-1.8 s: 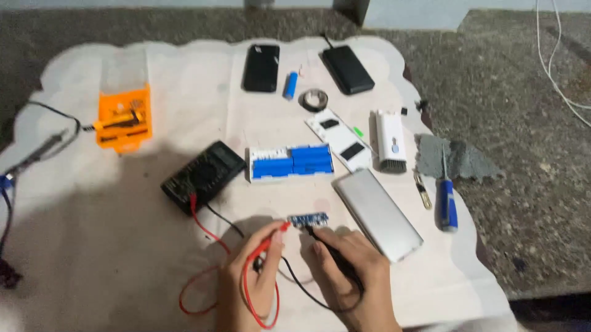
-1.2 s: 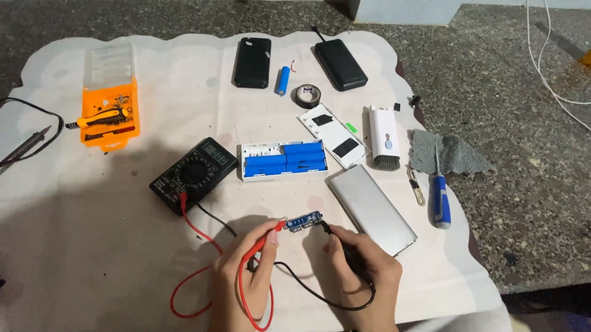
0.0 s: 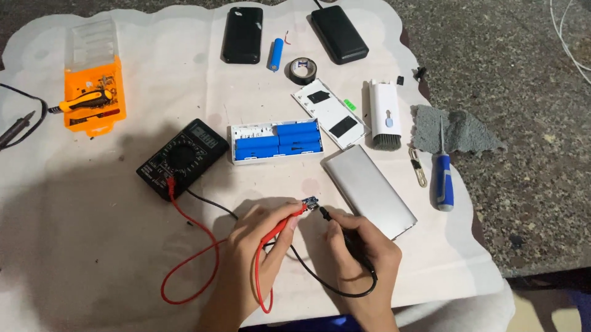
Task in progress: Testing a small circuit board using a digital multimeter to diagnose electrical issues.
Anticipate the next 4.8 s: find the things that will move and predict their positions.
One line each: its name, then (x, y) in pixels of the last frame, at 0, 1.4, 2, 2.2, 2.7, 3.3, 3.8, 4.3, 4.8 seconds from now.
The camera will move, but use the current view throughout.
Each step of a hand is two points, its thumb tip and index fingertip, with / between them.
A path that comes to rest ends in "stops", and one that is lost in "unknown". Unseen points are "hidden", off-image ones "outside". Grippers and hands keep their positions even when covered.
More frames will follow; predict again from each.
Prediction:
red multimeter probe: (283, 223) (281, 228) (275, 227) (271, 225) (280, 188) (284, 173) stops
left hand: (294, 223)/(303, 205) (293, 228)/(303, 209) (287, 225)/(297, 204) (282, 221)/(292, 202) (286, 185)/(290, 194) (292, 166)/(299, 190) stops
right hand: (334, 224)/(327, 214) (329, 225)/(325, 219) (331, 227)/(325, 223) (329, 228)/(324, 224) (328, 229)/(324, 227) (329, 227)/(326, 231) (324, 224)/(323, 231) (328, 226)/(324, 226) (328, 225)/(323, 224)

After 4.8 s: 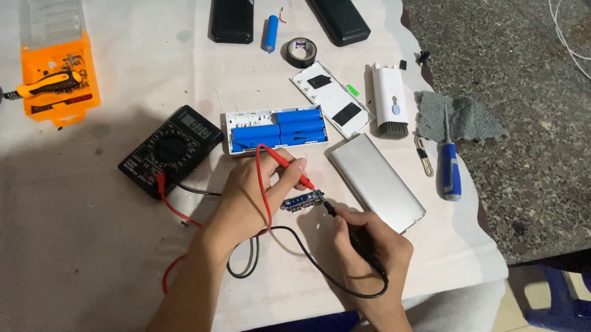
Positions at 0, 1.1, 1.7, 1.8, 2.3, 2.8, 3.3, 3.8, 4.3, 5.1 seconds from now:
red multimeter probe: (290, 169) (289, 170) (287, 172) (288, 172) (289, 175) (288, 176) (287, 177) (270, 226) (265, 232) (265, 232)
black multimeter probe: (356, 238) (345, 241) (343, 243) (343, 243) (349, 238) (353, 222) (340, 245) (342, 249) stops
left hand: (302, 160)/(302, 185) (299, 163)/(302, 186) (300, 163)/(298, 189) (300, 165)/(299, 190) (303, 168)/(293, 192) (303, 170)/(300, 189) (302, 173)/(297, 197) (284, 224)/(286, 225) (279, 227)/(281, 220) (279, 222)/(280, 218)
right hand: (339, 220)/(333, 219) (333, 227)/(330, 218) (332, 228)/(330, 218) (332, 227)/(330, 218) (335, 224)/(332, 218) (335, 217)/(332, 225) (331, 234)/(326, 222) (333, 235)/(328, 225) (334, 234)/(330, 225) (329, 237)/(325, 231)

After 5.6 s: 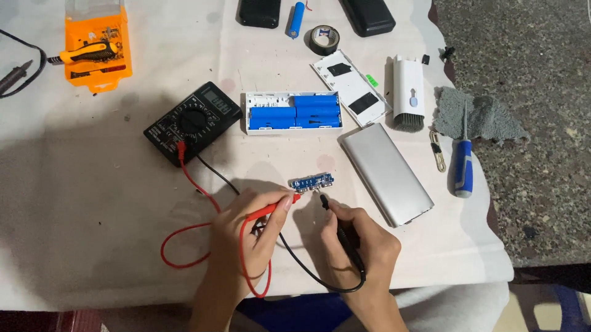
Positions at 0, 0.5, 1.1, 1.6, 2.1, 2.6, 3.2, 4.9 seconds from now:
red multimeter probe: (273, 207) (272, 207) (275, 204) (273, 198) (273, 198) (278, 199) (275, 199) (273, 195)
black multimeter probe: (343, 232) (343, 233) (342, 232) (344, 234) (343, 232) (346, 232) (344, 231) (354, 225)

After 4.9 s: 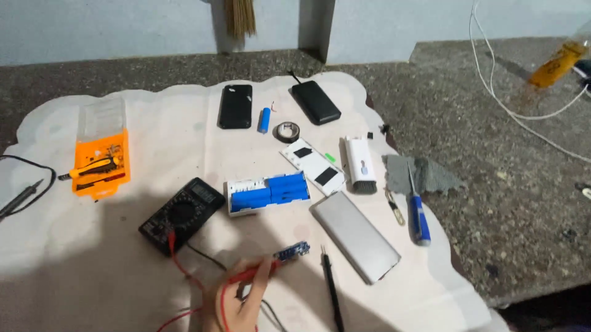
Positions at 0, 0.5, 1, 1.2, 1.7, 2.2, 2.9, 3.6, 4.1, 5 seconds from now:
red multimeter probe: (254, 272) (256, 270) (253, 271) (252, 273) (253, 272) (249, 273) (219, 291) (272, 271) (275, 270) (262, 274)
black multimeter probe: (331, 288) (331, 288) (331, 288) (331, 288) (331, 291) (341, 284) (362, 295) (339, 278) (336, 278) (336, 282)
left hand: (265, 265)/(273, 267) (264, 269)/(274, 266) (264, 266)/(268, 271) (262, 264)/(271, 271) (264, 263)/(273, 262) (258, 265)/(267, 266) (228, 281)/(237, 280) (281, 265)/(288, 260) (285, 264)/(288, 256) (270, 265)/(278, 268)

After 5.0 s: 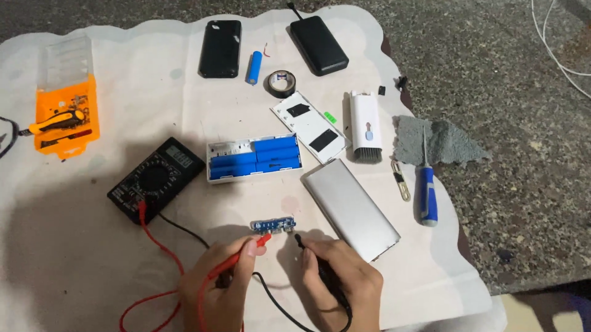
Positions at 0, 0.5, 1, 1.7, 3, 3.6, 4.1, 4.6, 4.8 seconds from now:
right hand: (307, 256)/(301, 248) (308, 258)/(299, 249) (309, 255)/(302, 259) (307, 248)/(307, 266) (307, 261)/(301, 256) (303, 256)/(295, 255) (304, 252)/(297, 260) (308, 253)/(304, 255) (304, 257)/(300, 255)

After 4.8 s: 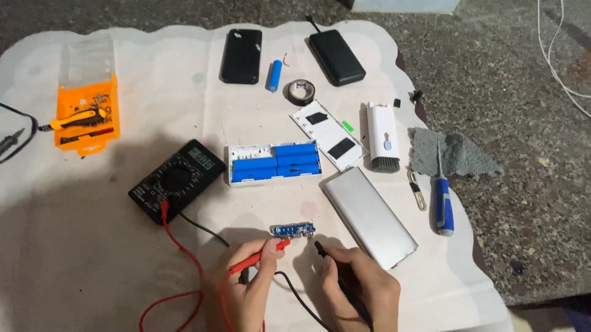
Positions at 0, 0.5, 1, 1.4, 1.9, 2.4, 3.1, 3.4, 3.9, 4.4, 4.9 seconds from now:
red multimeter probe: (260, 255) (256, 259) (243, 261) (248, 257) (247, 261) (247, 259) (240, 262) (276, 261) (287, 259) (283, 259) (283, 265)
left hand: (273, 243)/(279, 247) (264, 247)/(271, 249) (248, 245)/(258, 250) (256, 244)/(262, 247) (256, 245)/(264, 248) (255, 244)/(259, 245) (247, 246)/(261, 252) (284, 257)/(287, 246) (297, 257)/(299, 241) stops

